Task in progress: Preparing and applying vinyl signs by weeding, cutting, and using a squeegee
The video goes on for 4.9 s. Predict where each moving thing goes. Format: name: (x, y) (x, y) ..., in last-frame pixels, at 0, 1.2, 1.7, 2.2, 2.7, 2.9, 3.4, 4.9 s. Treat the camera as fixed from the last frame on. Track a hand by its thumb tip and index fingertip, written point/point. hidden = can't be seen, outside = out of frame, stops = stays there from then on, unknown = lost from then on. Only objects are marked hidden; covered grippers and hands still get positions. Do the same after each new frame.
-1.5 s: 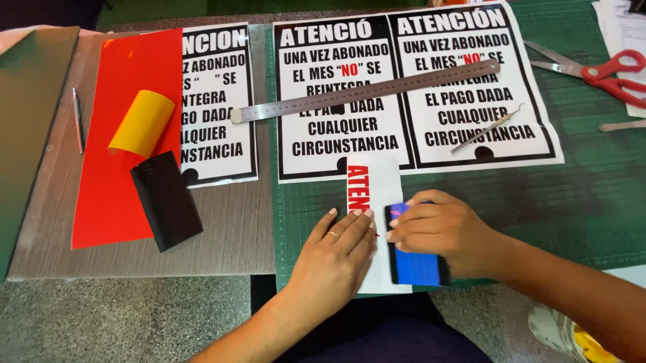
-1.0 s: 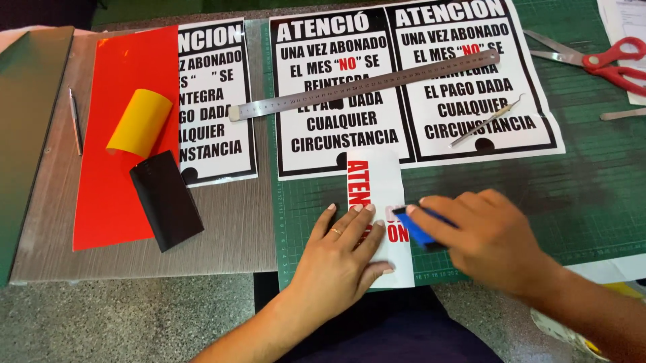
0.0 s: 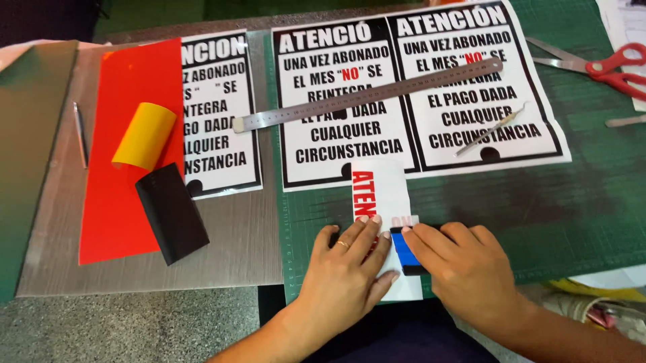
blue squeegee with black edges: (412, 250) (419, 254) (419, 244) (625, 188) (639, 200) (645, 206) stops
metal weeding pick: (491, 130) (491, 130) (491, 130) (491, 130) (491, 130) (491, 130) (477, 138) hidden
left hand: (398, 273)/(386, 236) (398, 274)/(388, 236) (396, 272)/(386, 236) (398, 274)/(389, 236) (357, 247)/(347, 216) (308, 196)/(316, 165) (275, 132)/(291, 121) (278, 117)/(290, 112)
right hand: (438, 250)/(407, 232) (430, 251)/(405, 230) (430, 245)/(401, 223) (579, 195)/(594, 167) unknown

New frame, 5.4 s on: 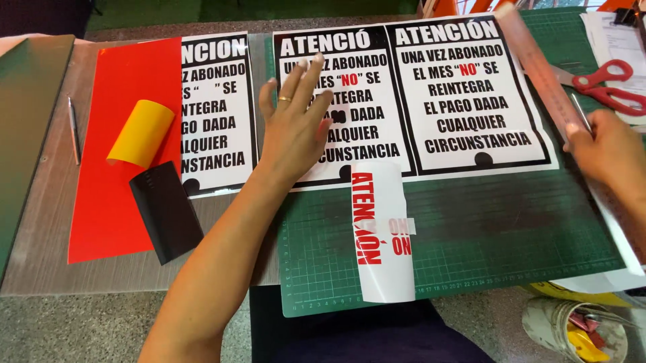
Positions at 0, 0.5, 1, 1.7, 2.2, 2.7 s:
long steel ruler: (575, 136) (567, 148) stops
metal weeding pick: (582, 116) (563, 110) (539, 103) (553, 117) (562, 138) (583, 76)
left hand: (320, 121)/(326, 104) (355, 166)/(356, 135) (357, 184)/(361, 142) stops
right hand: (569, 125)/(576, 135) (557, 122)/(561, 116) (514, 113)/(535, 111) (538, 123)/(540, 122) (560, 134)/(552, 134) (556, 83)/(558, 77)

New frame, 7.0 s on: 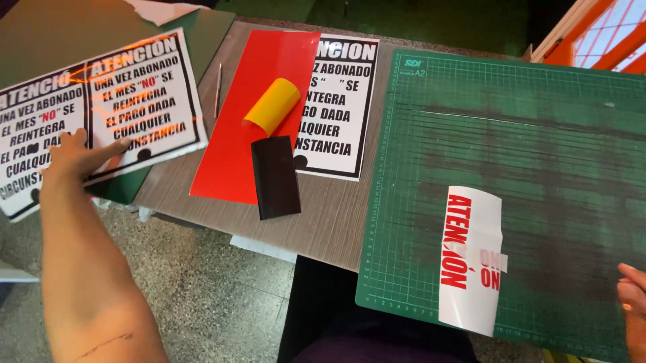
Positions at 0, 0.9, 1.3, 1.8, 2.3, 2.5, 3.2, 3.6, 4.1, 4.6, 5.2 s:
white backing strip with red vinyl letters: (470, 260) (466, 255) (465, 262) (475, 267) outside (559, 231) (560, 236) (547, 234) (540, 238) (537, 240) (541, 247)
metal weeding pick: hidden (526, 360) (533, 362) outside (573, 333) (584, 322) outside (633, 226) (638, 232) outside outside
double ATENCIÓN sign sheet: (89, 119) (113, 108) (113, 108) (113, 108) (113, 108) (113, 108) (113, 108) (113, 108) (113, 108) hidden hidden
single ATENCION sign with a blank gap: (328, 109) (327, 103) (340, 90) (352, 55) (421, 142) (418, 149) (423, 164) stops
left hand: (130, 140)/(83, 134) (346, 188)/(351, 141) (332, 142)/(344, 112) (369, 112)/(364, 72) (473, 243)/(472, 198) (449, 264)/(451, 216) (503, 275)/(525, 233) (542, 252)/(557, 206) (529, 260)/(550, 237) (512, 256)/(562, 253) (510, 256)/(566, 265)

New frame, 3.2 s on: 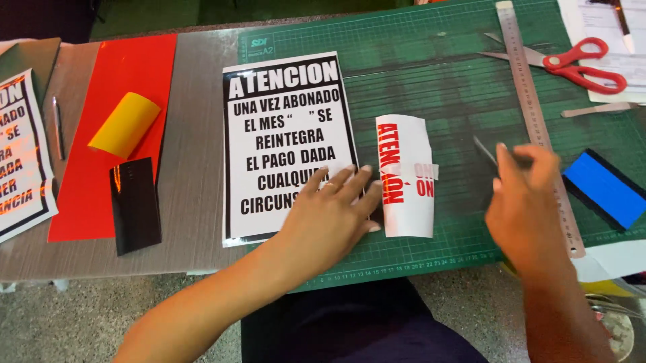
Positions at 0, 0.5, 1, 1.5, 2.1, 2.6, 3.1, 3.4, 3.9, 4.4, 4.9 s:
white backing strip with red vinyl letters: (406, 176) (406, 176) (402, 182) (403, 184) (407, 189) stops
metal weeding pick: (495, 161) (468, 145) (475, 149) (515, 159) (488, 210) (487, 212) (490, 210) (493, 205) (494, 200) (493, 201) (501, 197)
left hand: (374, 227)/(377, 184) (409, 193)/(407, 148) (398, 205)/(410, 178) (386, 205)/(422, 189) (383, 207)/(425, 199) (379, 206)/(424, 196) (379, 206)/(424, 195) (379, 206)/(425, 196) (381, 206)/(423, 197) (393, 204)/(419, 178) (394, 206)/(419, 182)
right hand: (499, 187)/(500, 147) (475, 169)/(458, 148) (476, 178)/(479, 152) (509, 165)/(502, 159) (463, 200)/(459, 191) (457, 205)/(451, 196) (460, 204)/(454, 195) (463, 201)/(455, 193) (465, 198)/(455, 191) (463, 200)/(454, 191) (474, 195)/(465, 189)

